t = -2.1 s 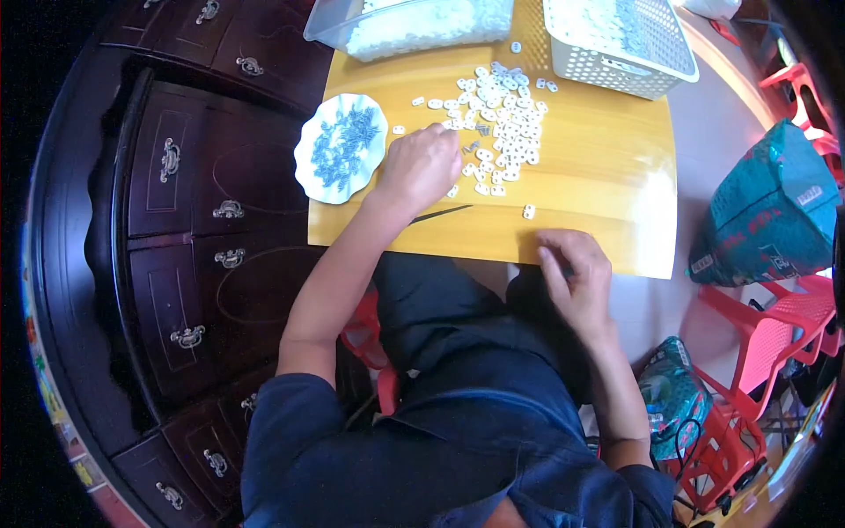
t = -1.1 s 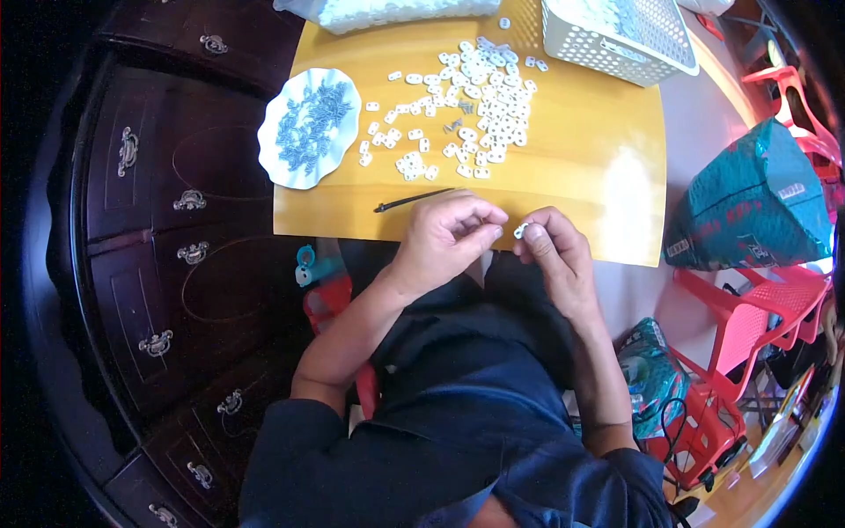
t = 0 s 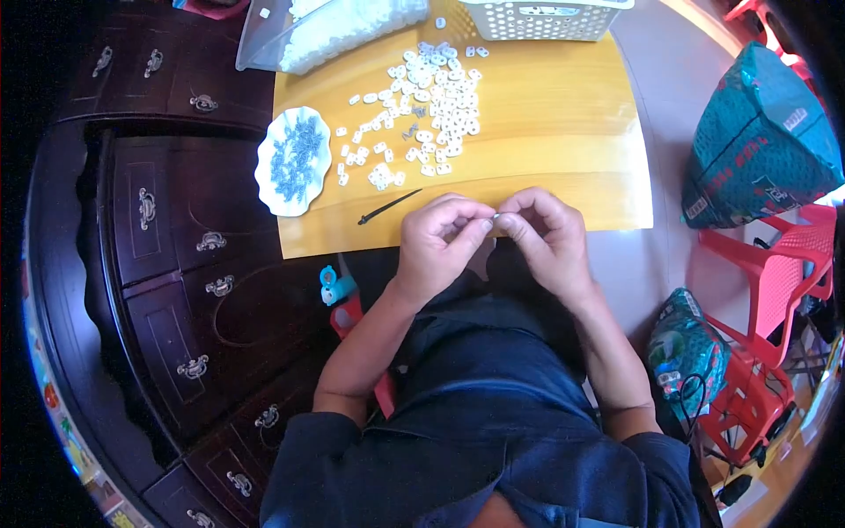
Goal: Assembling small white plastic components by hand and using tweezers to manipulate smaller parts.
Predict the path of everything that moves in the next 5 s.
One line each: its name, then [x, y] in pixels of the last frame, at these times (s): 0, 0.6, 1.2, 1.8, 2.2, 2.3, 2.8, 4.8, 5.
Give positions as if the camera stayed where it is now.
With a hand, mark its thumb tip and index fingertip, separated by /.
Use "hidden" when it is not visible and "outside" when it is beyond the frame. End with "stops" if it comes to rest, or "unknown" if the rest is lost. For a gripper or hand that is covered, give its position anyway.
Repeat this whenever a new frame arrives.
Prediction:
small white plastic insert: [496, 218] [499, 213] [499, 214] [499, 214] [505, 211] [512, 205] [526, 193] [503, 213] [502, 216]
left hand: [483, 222]/[487, 214] [482, 210]/[484, 189] [481, 210]/[481, 186] [486, 212]/[488, 181] [490, 212]/[489, 169] [482, 205]/[479, 161] [452, 160]/[452, 148] [489, 222]/[494, 194] [492, 222]/[498, 199]
right hand: [502, 219]/[505, 215] [506, 210]/[509, 203] [505, 211]/[509, 205] [506, 211]/[511, 205] [514, 207]/[519, 201] [520, 202]/[525, 196] [534, 190]/[539, 185] [511, 210]/[514, 203] [508, 212]/[510, 203]

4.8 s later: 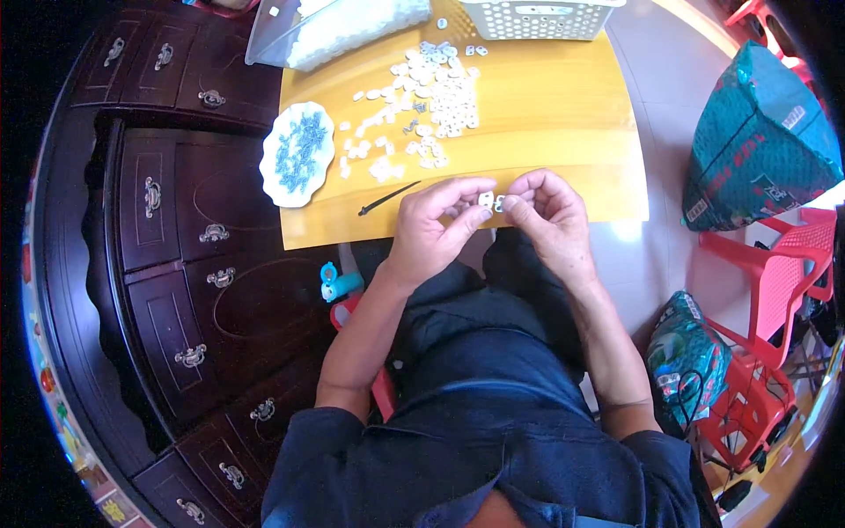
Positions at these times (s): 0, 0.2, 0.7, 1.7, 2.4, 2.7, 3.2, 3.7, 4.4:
white oval plastic shell: [486, 201] [489, 204] [500, 196] [506, 202] [503, 199] [503, 197] [463, 44] hidden hidden
left hand: [485, 212]/[490, 185] [488, 212]/[494, 190] [510, 215]/[501, 162] [514, 210]/[509, 185] [510, 207]/[505, 190] [508, 204]/[505, 191] [464, 60]/[465, 32] [394, 136]/[394, 131] [403, 130]/[397, 128]
right hand: [507, 201]/[510, 194] [504, 203]/[506, 194] [510, 194]/[520, 189] [522, 190]/[527, 188] [520, 191]/[527, 188] [518, 189]/[525, 187] [514, 191]/[516, 185] stops

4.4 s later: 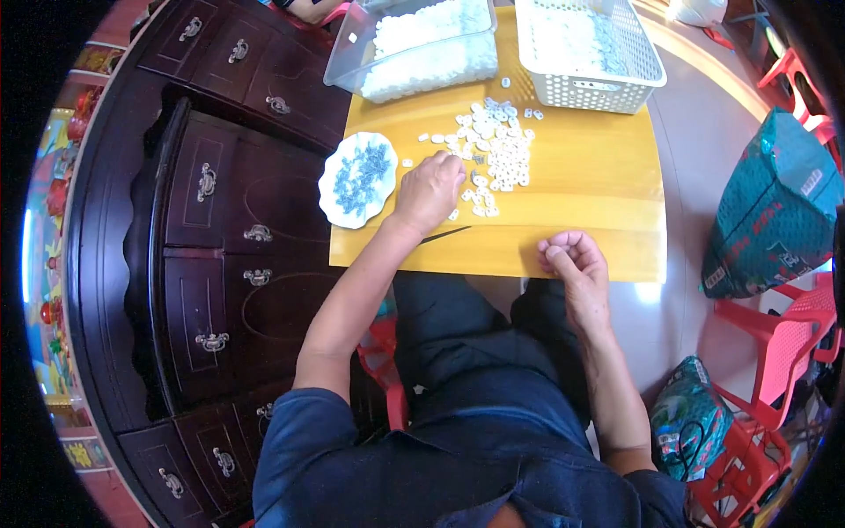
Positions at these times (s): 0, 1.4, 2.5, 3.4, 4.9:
left hand: [461, 177]/[456, 174] [546, 269]/[551, 246] [494, 266]/[500, 272] [495, 288]/[498, 293] [500, 280]/[505, 283]
right hand: [553, 247]/[553, 243] [555, 255]/[547, 267] [544, 240]/[548, 240] [533, 181]/[539, 174] [515, 191]/[519, 189]

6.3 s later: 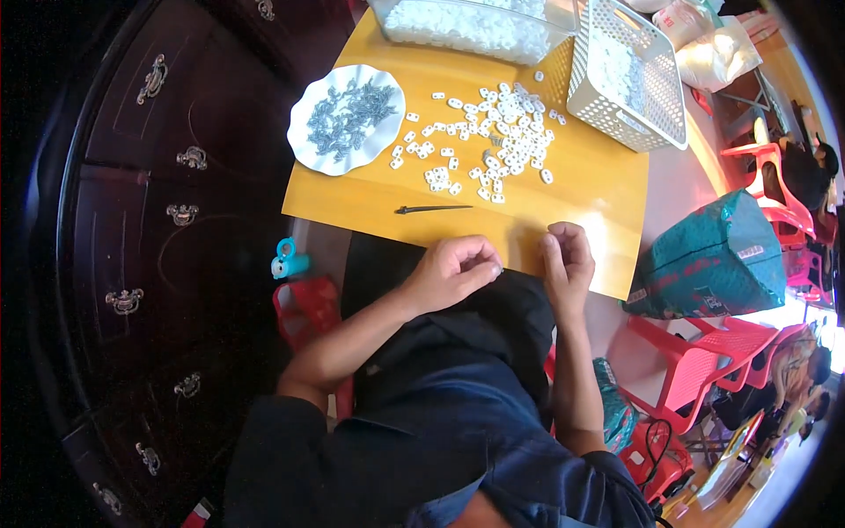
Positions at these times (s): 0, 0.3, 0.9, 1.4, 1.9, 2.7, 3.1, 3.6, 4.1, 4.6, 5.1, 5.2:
small white plastic insert: hidden [549, 243] [544, 244] [541, 242] [533, 244] [552, 241] [565, 237] [568, 238] [576, 236] [577, 236] [569, 236] [568, 236]
white oval plastic shell: [547, 176] [547, 176] [547, 176] [547, 176] [547, 176] [547, 176] [547, 176] [544, 173] [549, 181] [544, 190] [551, 231] [551, 232]
left hand: [494, 270]/[494, 274] [519, 267]/[516, 269] [531, 245]/[529, 242] [528, 238]/[526, 238] [526, 242]/[525, 242] [521, 218]/[524, 211] [541, 182]/[549, 173] [535, 179]/[540, 171] [546, 183]/[543, 175] [540, 194]/[543, 182] [546, 232]/[552, 220] [545, 236]/[554, 221]
right hand: [545, 235]/[548, 234] [547, 245]/[548, 239] [554, 242]/[543, 242] [547, 244]/[540, 235] [537, 246]/[534, 239] [556, 243]/[551, 237] [571, 239]/[568, 231] [574, 238]/[570, 231] [582, 237]/[577, 229] [583, 238]/[578, 231] [575, 238]/[570, 231] [574, 238]/[570, 230]

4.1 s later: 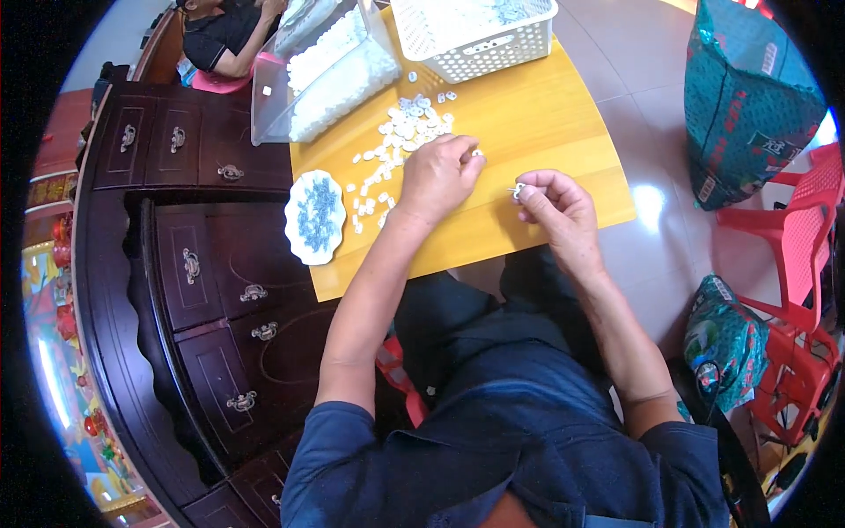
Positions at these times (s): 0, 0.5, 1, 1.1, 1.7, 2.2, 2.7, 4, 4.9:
small white plastic insert: [519, 191] [519, 191] [512, 196] [512, 197] [506, 203] [505, 204] [506, 205] hidden hidden
white oval plastic shell: [478, 154] [477, 166] [484, 206] [484, 207] [486, 204] [489, 204] [491, 203] [503, 208] [504, 207]
left hand: [476, 158]/[472, 153] [479, 172]/[472, 160] [482, 210]/[483, 194] [483, 214]/[484, 194] [484, 215]/[485, 192] [485, 214]/[487, 192] [483, 214]/[489, 193] [508, 215]/[504, 190] [511, 213]/[507, 195]
right hand: [524, 189]/[518, 183] [525, 189]/[519, 184] [518, 194]/[513, 189] [516, 195]/[513, 189] [511, 202]/[507, 196] [511, 203]/[506, 199] [510, 205]/[505, 201] [517, 196]/[507, 206] [515, 199]/[507, 210]

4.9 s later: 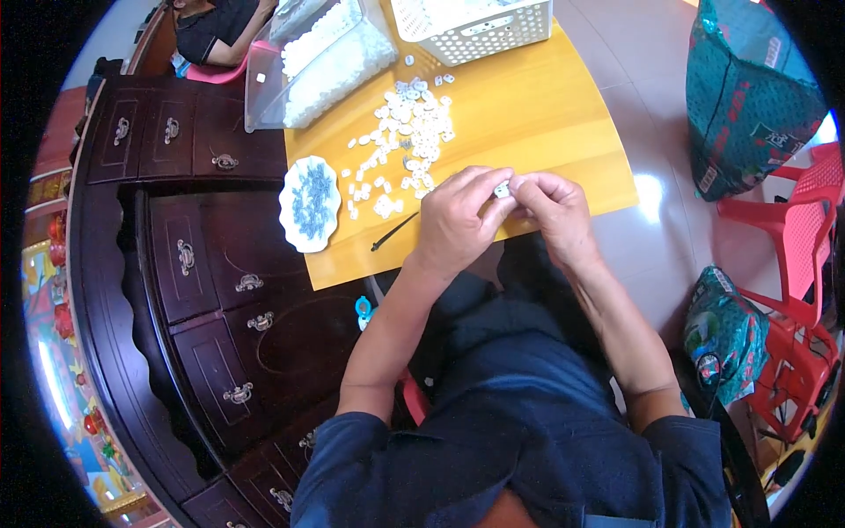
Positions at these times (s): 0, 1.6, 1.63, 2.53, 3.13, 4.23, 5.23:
small white plastic insert: hidden [435, 190] [435, 190] [435, 190] [453, 194] [497, 201] [493, 202]
left hand: [511, 196]/[507, 177] [429, 172]/[424, 175] [429, 172]/[424, 174] [426, 193]/[432, 174] [445, 194]/[447, 188] [471, 202]/[473, 195] [477, 202]/[472, 187]
right hand: [514, 182]/[506, 193] [515, 181]/[509, 177] [515, 181]/[509, 177] [515, 181]/[508, 176] [509, 190]/[504, 182] [501, 200]/[499, 193] [496, 204]/[499, 193]

